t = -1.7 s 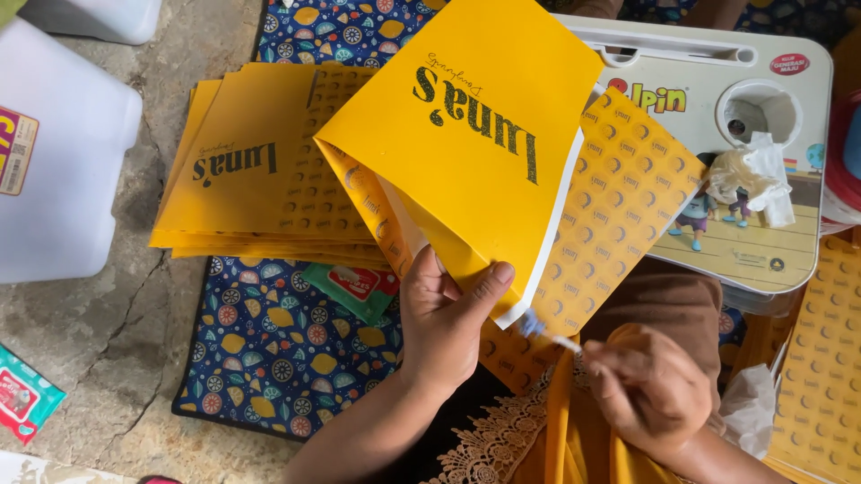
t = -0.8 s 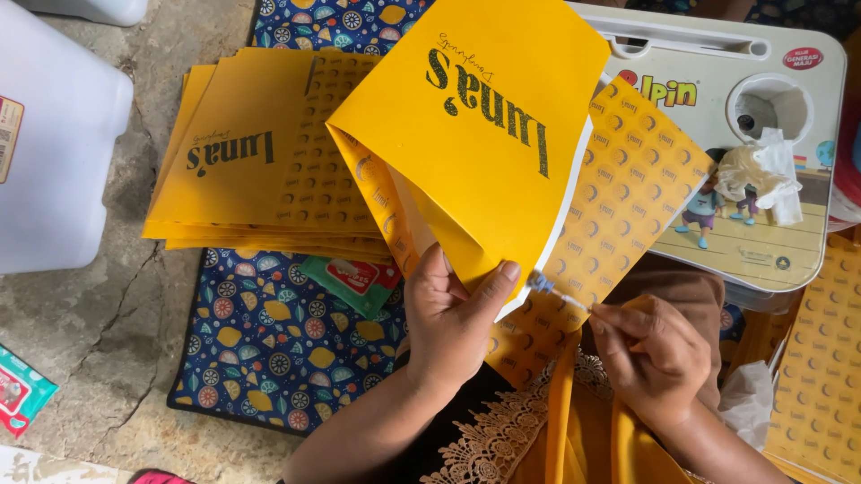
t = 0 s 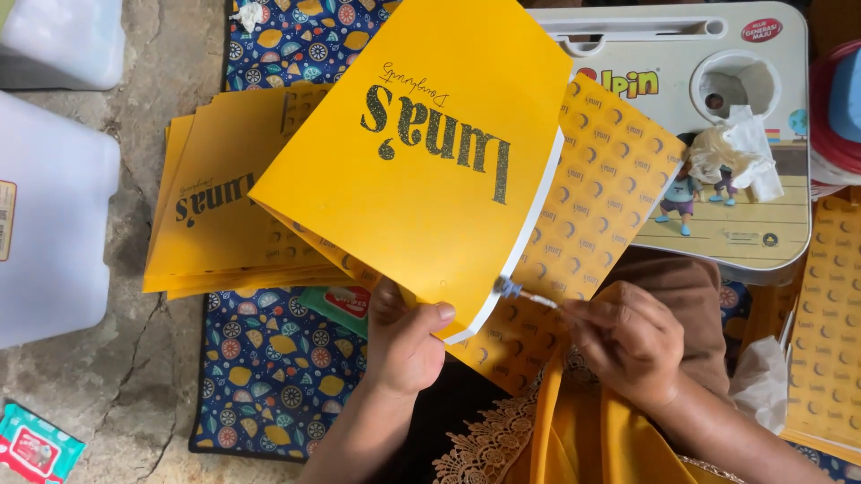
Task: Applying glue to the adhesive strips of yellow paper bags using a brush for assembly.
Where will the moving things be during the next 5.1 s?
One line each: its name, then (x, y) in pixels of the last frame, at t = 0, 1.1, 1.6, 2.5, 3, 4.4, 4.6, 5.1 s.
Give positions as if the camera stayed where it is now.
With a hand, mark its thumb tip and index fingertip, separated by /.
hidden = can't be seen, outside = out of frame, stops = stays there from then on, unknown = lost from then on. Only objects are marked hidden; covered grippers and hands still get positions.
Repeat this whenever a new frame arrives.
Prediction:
small glue brush with blue tip: (537, 298) (522, 317) (552, 273) (526, 318) (530, 312) (495, 340) (499, 347) (531, 315)
left hand: (444, 314)/(433, 288) (440, 312)/(427, 280) (434, 324)/(423, 298) (449, 306)/(430, 296) (449, 295)/(431, 270) (456, 283)/(436, 262) (452, 288)/(435, 267) (429, 333)/(424, 298)
right hand: (571, 311)/(573, 304) (551, 327)/(557, 317) (579, 286)/(588, 287) (554, 332)/(558, 325) (559, 333)/(560, 332) (527, 353)/(525, 344) (530, 356)/(530, 348) (561, 327)/(563, 318)

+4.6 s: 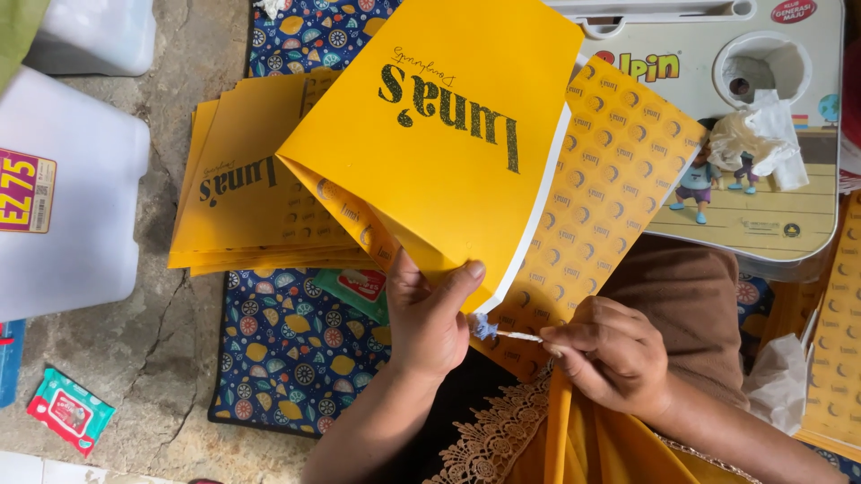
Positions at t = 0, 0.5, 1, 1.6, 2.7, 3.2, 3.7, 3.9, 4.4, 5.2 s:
yellow Luna's paper bag: (482, 157) (499, 174) (503, 182) (504, 186) hidden hidden (415, 193) (443, 175) (461, 189) (465, 195)
small glue brush with blue tip: (518, 336) (551, 305) (592, 256) (579, 292) outside outside outside (643, 220) (607, 220) (586, 242)
left hand: (471, 276)/(454, 255) (448, 321)/(443, 286) (447, 334)/(443, 292) (442, 344)/(438, 290) unknown
right hand: (549, 346)/(549, 338) (582, 318)/(584, 309) (622, 277)/(629, 276) (610, 307)/(618, 308) outside outside outside (695, 238)/(688, 235) (639, 240)/(638, 235) (617, 258)/(623, 259)

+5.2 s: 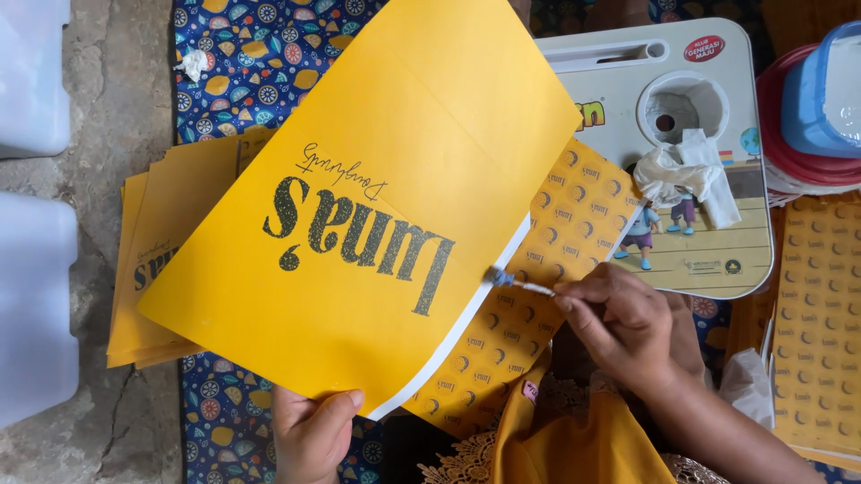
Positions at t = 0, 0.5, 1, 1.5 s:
small glue brush with blue tip: (530, 286) (560, 254) (572, 245) (541, 296)
left hand: (354, 406)/(330, 361) (349, 414)/(327, 363) (350, 417)/(323, 355) (349, 415)/(318, 348)
right hand: (562, 301)/(567, 301) (589, 273)/(593, 270) (599, 262)/(602, 258) (569, 307)/(573, 303)

